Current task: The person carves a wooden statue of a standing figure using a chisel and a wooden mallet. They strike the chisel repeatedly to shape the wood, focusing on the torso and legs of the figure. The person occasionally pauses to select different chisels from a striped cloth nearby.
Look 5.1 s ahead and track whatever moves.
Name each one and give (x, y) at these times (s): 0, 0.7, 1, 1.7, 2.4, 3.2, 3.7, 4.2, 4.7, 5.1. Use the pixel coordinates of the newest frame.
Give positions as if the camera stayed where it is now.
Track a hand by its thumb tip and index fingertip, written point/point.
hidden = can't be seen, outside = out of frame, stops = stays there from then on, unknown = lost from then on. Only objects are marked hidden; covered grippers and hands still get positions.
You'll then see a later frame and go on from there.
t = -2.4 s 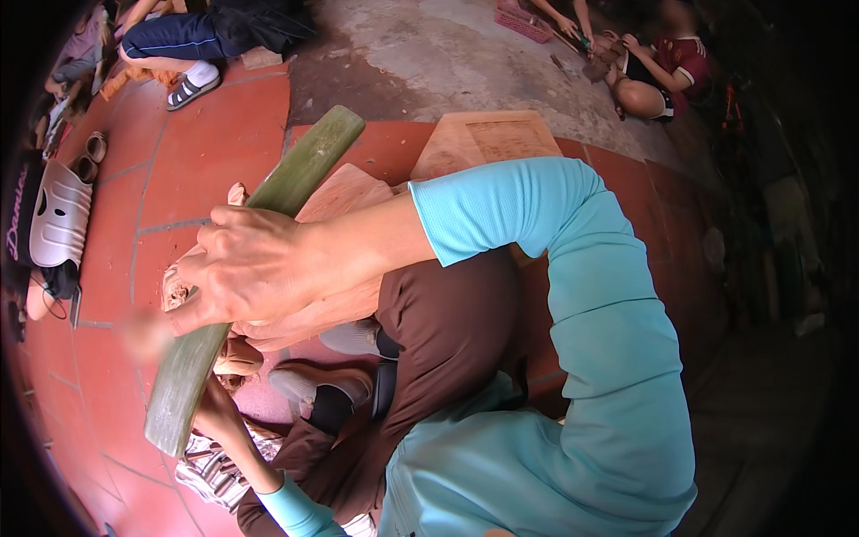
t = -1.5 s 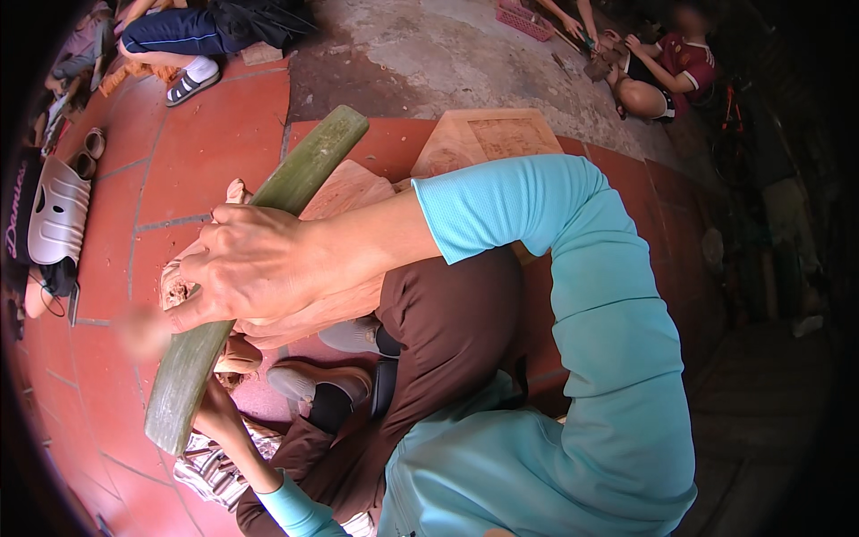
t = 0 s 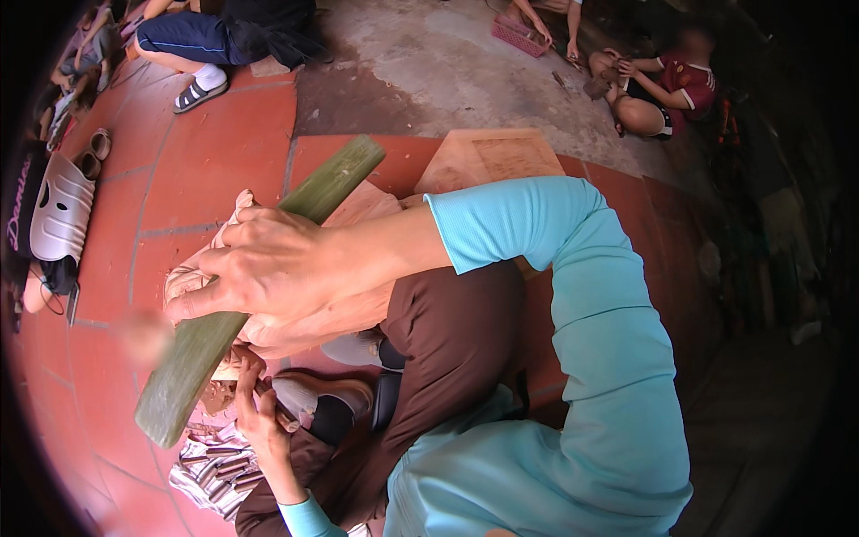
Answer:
wooden-handled chisel: (256, 391) (232, 415) (231, 412) (230, 412) stops
left hand: (263, 386)/(264, 394) (234, 390)/(223, 400) (234, 390)/(222, 399) (233, 390)/(221, 401) (234, 391)/(222, 400) (232, 394)/(221, 401) (234, 393)/(222, 400) (230, 395)/(219, 404) stops
right hand: (243, 306)/(179, 313) (254, 319)/(181, 314) (245, 310)/(184, 318) (243, 312)/(182, 321) (254, 315)/(190, 321) (248, 315)/(190, 327) (249, 319)/(189, 330) (248, 319)/(188, 327) (252, 320)/(191, 325) (252, 327)/(191, 327)

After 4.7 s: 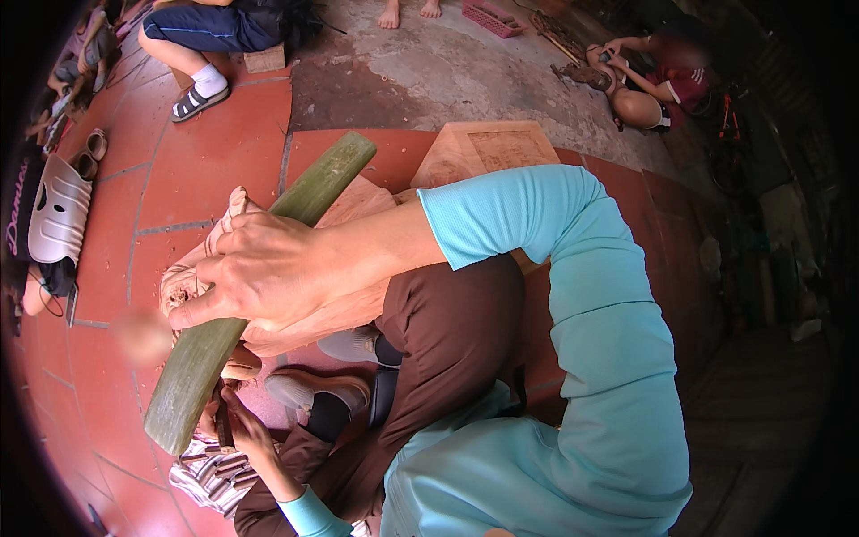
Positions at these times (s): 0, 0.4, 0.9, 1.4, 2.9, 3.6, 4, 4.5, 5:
long green mallet: (246, 275) (246, 275) (248, 276) (226, 295) (203, 318) (210, 320) (209, 299) (195, 279) (187, 283)
wooden-handled chisel: (221, 412) (221, 412) (223, 413) (228, 420) (202, 400) (246, 385) (272, 376) (175, 387) (189, 385)
left hand: (224, 394)/(212, 400) (224, 393)/(213, 400) (226, 393)/(213, 401) (231, 395)/(218, 411) (207, 379)/(182, 383) (208, 355)/(193, 347) (272, 367)/(262, 365) (184, 377)/(166, 383) (197, 374)/(176, 378)
right hand: (245, 317)/(185, 322) (245, 324)/(184, 325) (244, 318)/(186, 326) (240, 315)/(180, 292) (224, 297)/(158, 314) (204, 323)/(145, 319) (226, 265)/(160, 300) (234, 261)/(160, 273) (229, 271)/(155, 277)

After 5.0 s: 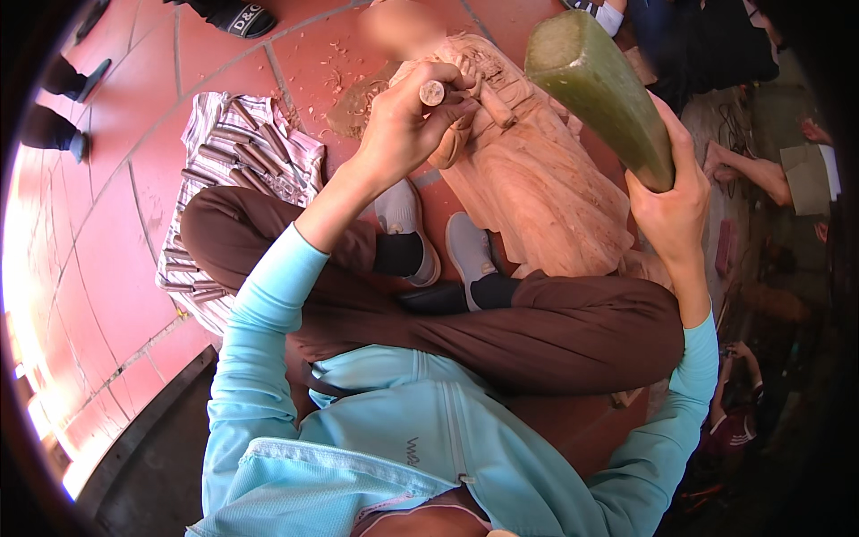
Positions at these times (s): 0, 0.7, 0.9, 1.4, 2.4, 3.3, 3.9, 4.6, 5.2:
long green mallet: (624, 114) (609, 128) (592, 124) (566, 114) (605, 93) (603, 92) (576, 104) (606, 105) (609, 108)
wooden-handled chisel: (446, 94) (433, 123) (424, 127) (431, 108) (445, 72) (468, 77) (465, 81) (460, 86) (450, 78)
left hand: (460, 103)/(456, 78) (460, 126)/(450, 105) (444, 127)/(450, 108) (440, 115)/(450, 104) (462, 88)/(451, 64) (473, 96)/(468, 75) (471, 101)/(470, 87) (482, 100)/(481, 82) (469, 95)/(464, 69)
right hand: (631, 153)/(647, 91) (623, 155)/(626, 92) (607, 151)/(611, 87) (597, 121)/(554, 66) (619, 129)/(629, 70) (619, 132)/(628, 71) (594, 112)/(584, 54) (618, 107)/(623, 62) (627, 124)/(628, 68)

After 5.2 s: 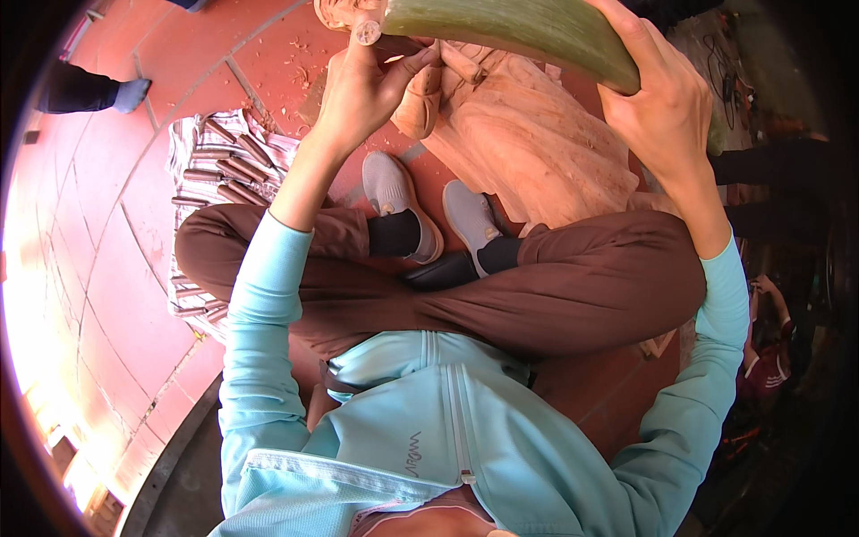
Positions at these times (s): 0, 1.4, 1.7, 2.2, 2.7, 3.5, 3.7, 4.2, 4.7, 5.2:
long green mallet: (570, 32) (565, 34) (562, 33) (565, 36) (555, 37) (552, 33) (558, 35) (559, 36) (559, 33) (557, 43)
wooden-handled chisel: (399, 44) (374, 37) (380, 43) (392, 51) hidden hidden hidden (419, 114) (383, 51) (399, 87)
left hand: (423, 56)/(412, 32) (410, 49)/(413, 25) (417, 52)/(420, 27) (420, 54)/(419, 30) (435, 68)/(433, 50) (427, 53)/(425, 34) (428, 56)/(424, 37) (434, 103)/(434, 92) (419, 52)/(391, 33) (436, 60)/(423, 46)
right hand: (597, 48)/outside (590, 49)/outside (584, 50)/outside (572, 54)/outside (558, 55)/outside (549, 64)/outside (549, 60)/outside (576, 42)/outside (569, 52)/outside (570, 27)/outside

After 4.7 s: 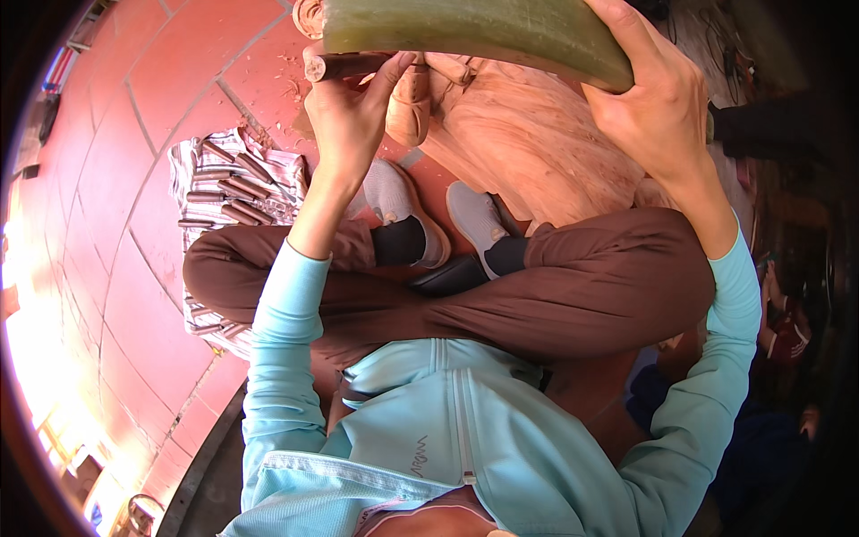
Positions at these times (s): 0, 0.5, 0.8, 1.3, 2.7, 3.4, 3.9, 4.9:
long green mallet: (544, 31) (543, 41) (556, 39) (561, 33) (553, 32) (568, 49) (575, 46) (565, 64)
wooden-handled chisel: (365, 63) (385, 100) (398, 123) hidden hidden hidden hidden hidden
left hand: (403, 61)/(372, 44) (422, 66)/(407, 53) (440, 112)/(415, 109) (408, 39)/(372, 15) (416, 36)/(398, 14) (405, 59)/(400, 45) (400, 58)/(379, 34) (393, 91)/(388, 71)
right hand: (558, 50)/outside (557, 22)/outside (568, 52)/outside (546, 64)/outside (529, 59)/outside (542, 43)/outside stops

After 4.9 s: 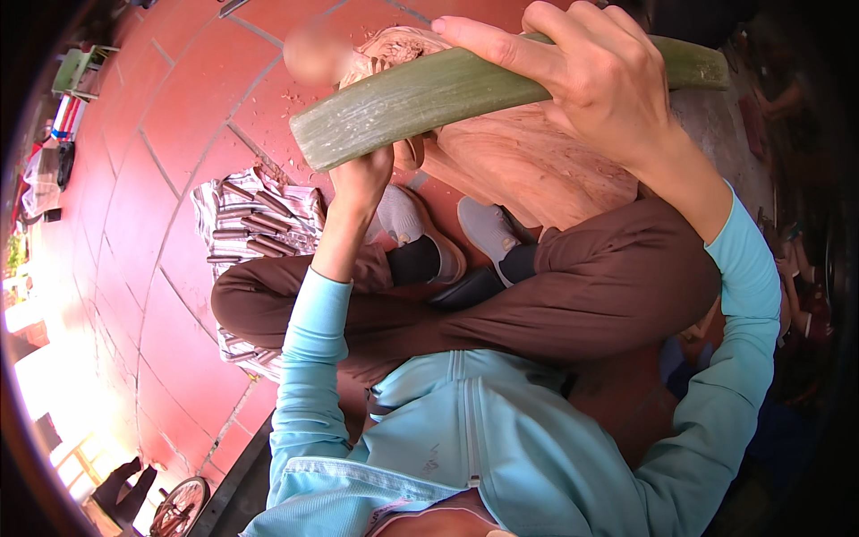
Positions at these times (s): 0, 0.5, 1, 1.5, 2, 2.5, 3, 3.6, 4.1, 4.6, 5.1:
long green mallet: (513, 72) (519, 65) (502, 61) (517, 64) (491, 49) (492, 88) (482, 67) (482, 56) (504, 62) (484, 55) (532, 74)
wooden-handled chisel: hidden hidden hidden (399, 134) hidden hidden hidden hidden (422, 149) (441, 184) (459, 219)
left hand: (385, 121)/(376, 103) (396, 111)/(387, 96) (379, 110)/(370, 93) (420, 121)/(418, 114) (376, 95)/(360, 81) (377, 132)/(379, 116) (391, 107)/(389, 88) (371, 108)/(367, 94) (442, 137)/(431, 135) (376, 110)/(369, 96) (459, 186)/(457, 188)
right hand: (490, 57)/(442, 14) (479, 81)/(447, 17) (511, 61)/outside (529, 58)/(458, 16) (504, 64)/outside (470, 62)/outside (481, 56)/(438, 11) (494, 74)/outside (482, 67)/(443, 10) (496, 55)/outside (554, 64)/(470, 28)

